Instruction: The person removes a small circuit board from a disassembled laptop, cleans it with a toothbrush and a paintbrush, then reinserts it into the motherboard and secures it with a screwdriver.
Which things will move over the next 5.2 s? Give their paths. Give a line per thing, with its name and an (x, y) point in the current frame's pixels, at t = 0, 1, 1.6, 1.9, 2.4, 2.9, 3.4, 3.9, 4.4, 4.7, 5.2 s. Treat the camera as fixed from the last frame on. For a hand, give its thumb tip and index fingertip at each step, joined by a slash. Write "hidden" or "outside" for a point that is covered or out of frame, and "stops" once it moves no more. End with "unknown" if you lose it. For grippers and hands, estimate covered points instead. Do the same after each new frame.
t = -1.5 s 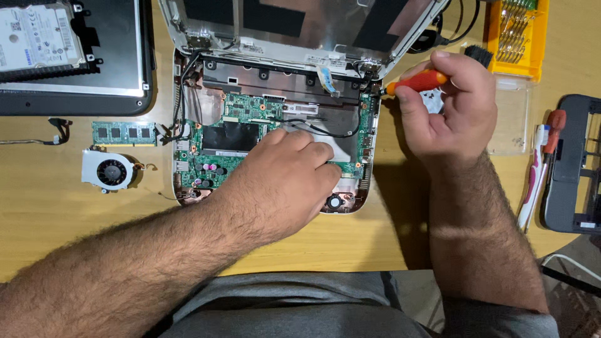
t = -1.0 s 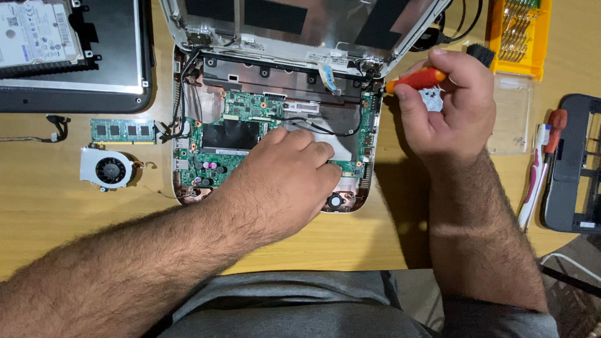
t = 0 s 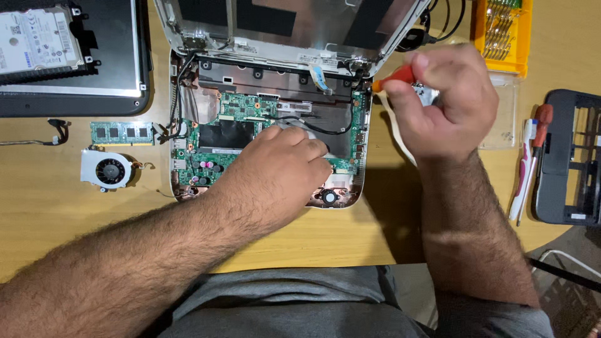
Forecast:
red and orange screwdriver: (398, 78) (402, 73) (403, 72) (401, 72) (406, 76) (401, 72) (431, 116) (425, 129) (415, 152) (413, 153) (425, 167)
left hand: (300, 181)/(310, 179) (310, 186)/(307, 180) (310, 186)/(309, 179) (313, 186)/(310, 178) (312, 186)/(307, 181) (313, 187)/(308, 179) (309, 188)/(306, 180) (325, 180)/(337, 159) (351, 202)/(339, 179) (346, 184)/(339, 182) (347, 187)/(342, 185)
right hand: (388, 80)/(417, 77) (393, 68)/(424, 66) (402, 70)/(424, 69) (404, 72)/(423, 63) (391, 69)/(432, 67) (396, 70)/(421, 56) (432, 111)/(456, 96) (423, 133)/(447, 112) (429, 155)/(461, 132) (425, 160)/(458, 137) (433, 174)/(474, 153)

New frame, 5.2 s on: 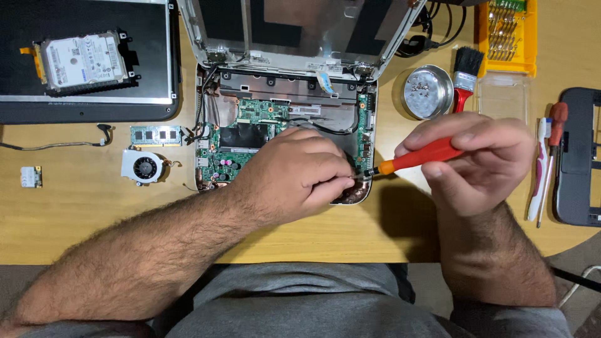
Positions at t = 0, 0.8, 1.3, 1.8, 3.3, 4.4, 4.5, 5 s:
red and orange screwdriver: (419, 157) (413, 176) (415, 180) (417, 181) (387, 178) (386, 169) stops
left hand: (350, 180)/(346, 178) (347, 180)/(340, 178) (348, 183)/(342, 179) (349, 181)/(341, 180) (310, 186)/(319, 166) (338, 194)/(325, 156) (338, 192)/(325, 155) (335, 188)/(339, 154)
right hand: (427, 164)/(462, 142) (420, 185)/(458, 174) (418, 191)/(453, 181) (420, 193)/(463, 186) (389, 187)/(405, 171) (389, 175)/(405, 164) (391, 175)/(409, 166) (395, 173)/(411, 166)

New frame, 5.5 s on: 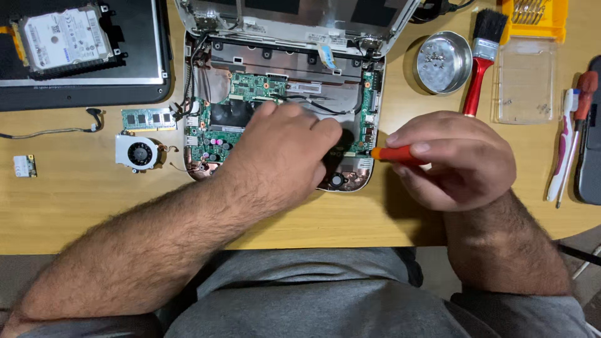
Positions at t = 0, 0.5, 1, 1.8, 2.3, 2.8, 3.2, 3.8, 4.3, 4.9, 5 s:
red and orange screwdriver: (394, 155) (375, 157) (365, 158) (359, 156) (350, 160) (350, 158) (359, 164) (360, 168) (362, 164) (354, 159) (358, 156)
left hand: (322, 169)/(326, 143) (314, 163)/(313, 144) (313, 156)/(318, 147) (319, 165)/(323, 144) (311, 155)/(322, 146) (324, 155)/(324, 146) (307, 153)/(320, 148) (310, 154)/(321, 149) (313, 154)/(321, 147) (317, 155)/(323, 146) (309, 157)/(322, 148)
right hand: (395, 161)/(414, 148) (378, 168)/(386, 152) (368, 170)/(375, 154) (356, 171)/(368, 155) (352, 177)/(356, 159) (345, 169)/(356, 157) (355, 175)/(369, 168) (384, 191)/(376, 187) (366, 177)/(356, 147) (361, 165)/(364, 157) (359, 178)/(374, 158)

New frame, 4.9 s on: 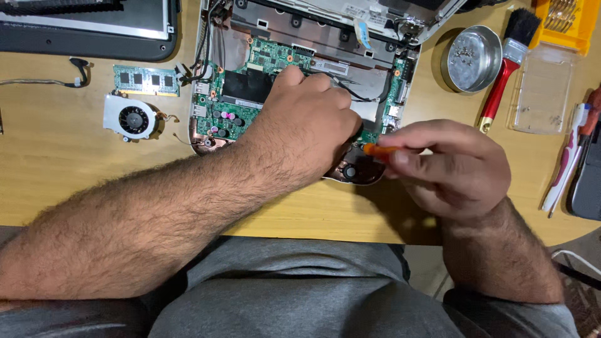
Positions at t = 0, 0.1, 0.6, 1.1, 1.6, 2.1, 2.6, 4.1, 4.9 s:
red and orange screwdriver: (383, 152) (387, 149) (384, 154) (392, 150) (391, 150) (391, 148) (391, 150) (390, 151) (412, 149)
left hand: (333, 142)/(340, 134) (323, 143)/(339, 135) (334, 142)/(341, 133) (331, 142)/(341, 135) (337, 140)/(342, 134) (340, 146)/(343, 136) (344, 145)/(342, 137) (345, 142)/(344, 134) (340, 155)/(343, 135)
right hand: (388, 159)/(397, 151) (384, 173)/(405, 154) (394, 168)/(395, 159) (383, 178)/(405, 160) (376, 175)/(401, 159) (395, 157)/(405, 158) (381, 164)/(406, 157) (378, 171)/(407, 159) (410, 160)/(433, 141)

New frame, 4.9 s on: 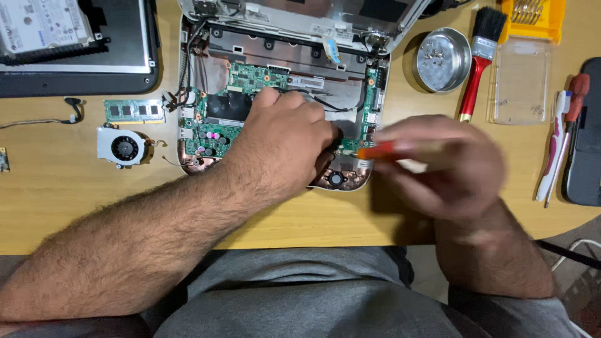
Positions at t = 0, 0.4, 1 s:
red and orange screwdriver: (381, 152) (445, 112) (405, 135)
left hand: (322, 163)/(323, 143) (332, 143)/(328, 123) (327, 112)/(318, 115)
right hand: (383, 162)/(398, 143) (427, 129)/(447, 124) (396, 166)/(394, 154)

